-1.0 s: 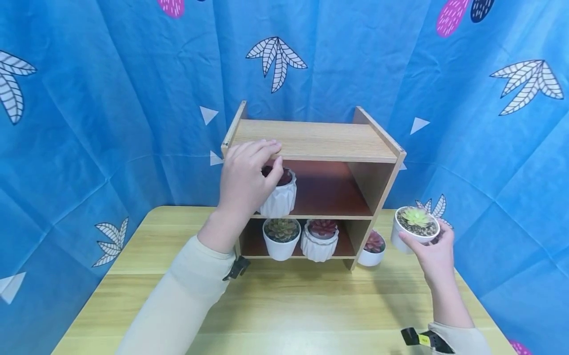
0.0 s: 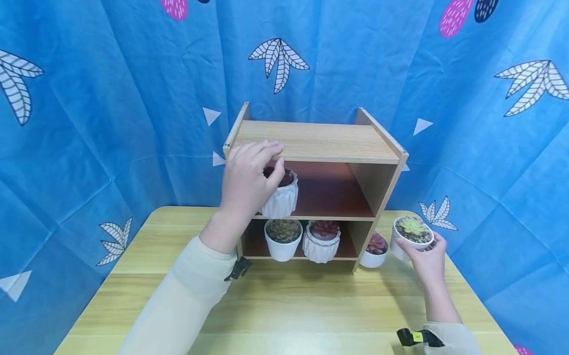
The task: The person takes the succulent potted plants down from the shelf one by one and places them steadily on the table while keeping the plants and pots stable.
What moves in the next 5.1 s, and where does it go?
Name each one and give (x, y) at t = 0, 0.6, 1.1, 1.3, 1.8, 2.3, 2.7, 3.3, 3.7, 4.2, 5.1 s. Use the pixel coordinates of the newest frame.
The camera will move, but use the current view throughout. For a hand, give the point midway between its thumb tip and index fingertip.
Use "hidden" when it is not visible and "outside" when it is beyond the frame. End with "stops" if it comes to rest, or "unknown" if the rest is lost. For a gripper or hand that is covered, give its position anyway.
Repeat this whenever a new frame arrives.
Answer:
smooth white pot with light green succulent: (411, 239) (408, 242) (408, 245) (407, 247) (405, 250) (405, 251) (405, 251) stops
right hand: (414, 236) (412, 239) (411, 241) (410, 243) (408, 247) (408, 249) unknown

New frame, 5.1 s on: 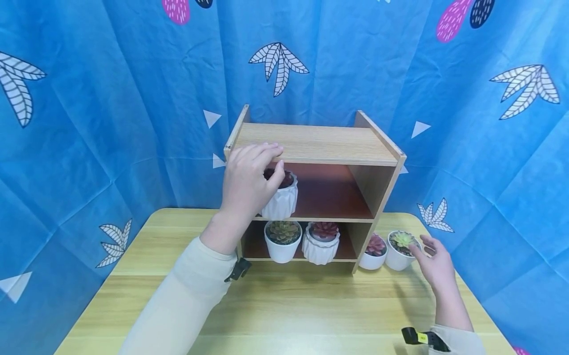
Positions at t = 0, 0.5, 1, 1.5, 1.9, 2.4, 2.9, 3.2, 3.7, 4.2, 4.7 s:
right hand: (415, 241) (411, 235) (404, 230) (401, 221) (399, 214) (395, 207) (392, 198) (389, 194) (387, 186) (381, 172) (372, 162)

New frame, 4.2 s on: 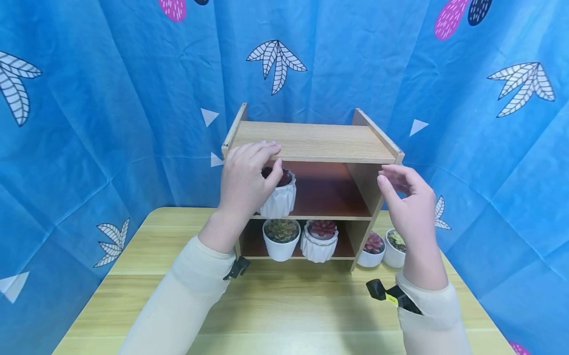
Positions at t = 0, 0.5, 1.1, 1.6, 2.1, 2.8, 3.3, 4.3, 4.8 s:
right hand: (379, 171) (370, 160) (355, 151) (340, 151) (332, 153) stops

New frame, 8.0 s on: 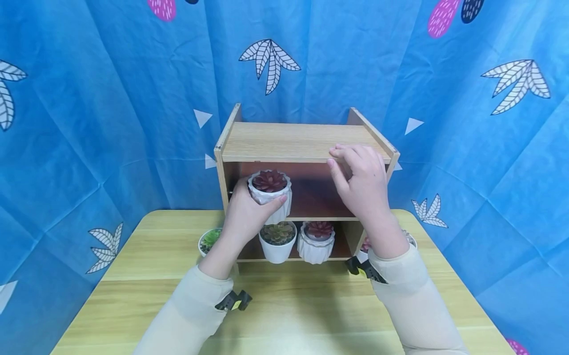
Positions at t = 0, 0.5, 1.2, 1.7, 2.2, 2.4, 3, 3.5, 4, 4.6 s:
ribbed white pot with dark red succulent: (270, 195) (269, 199) (265, 206) (258, 212) (246, 219) (242, 220) (233, 222) (225, 224) (220, 231) (208, 235)
left hand: (264, 185) (263, 188) (259, 197) (252, 203) (240, 210) (237, 211) (226, 212) (218, 215) (212, 221) (201, 227)

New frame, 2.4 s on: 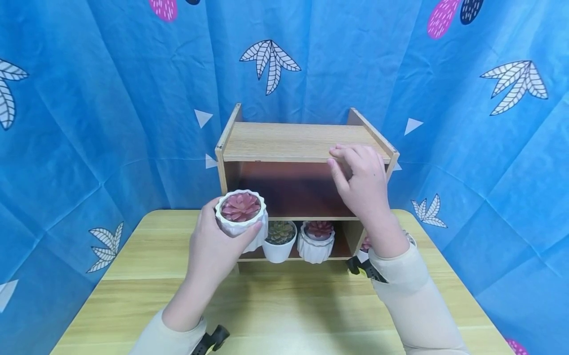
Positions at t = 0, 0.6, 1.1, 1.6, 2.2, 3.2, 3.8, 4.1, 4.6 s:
ribbed white pot with dark red succulent: (243, 219) (233, 222) (225, 223) (220, 230) (208, 234) (186, 234) (178, 236) (176, 238) (173, 241)
left hand: (237, 210) (227, 211) (218, 214) (213, 220) (201, 226) (177, 226) (169, 229) (166, 231) (164, 235)

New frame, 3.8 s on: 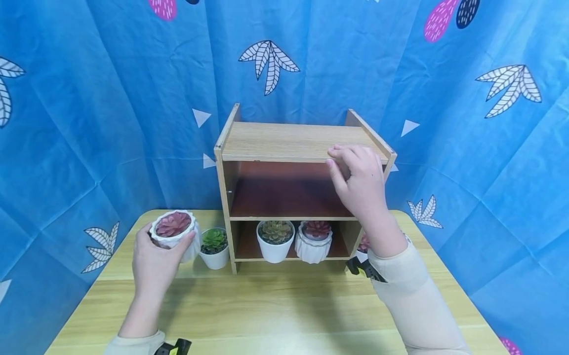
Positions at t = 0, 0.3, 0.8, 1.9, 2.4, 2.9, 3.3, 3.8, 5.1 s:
ribbed white pot with dark red succulent: (176, 236) (174, 237) (171, 240) (173, 250) (174, 250) stops
left hand: (167, 229) (164, 231) (161, 234) (163, 243) (163, 245) (166, 247) stops

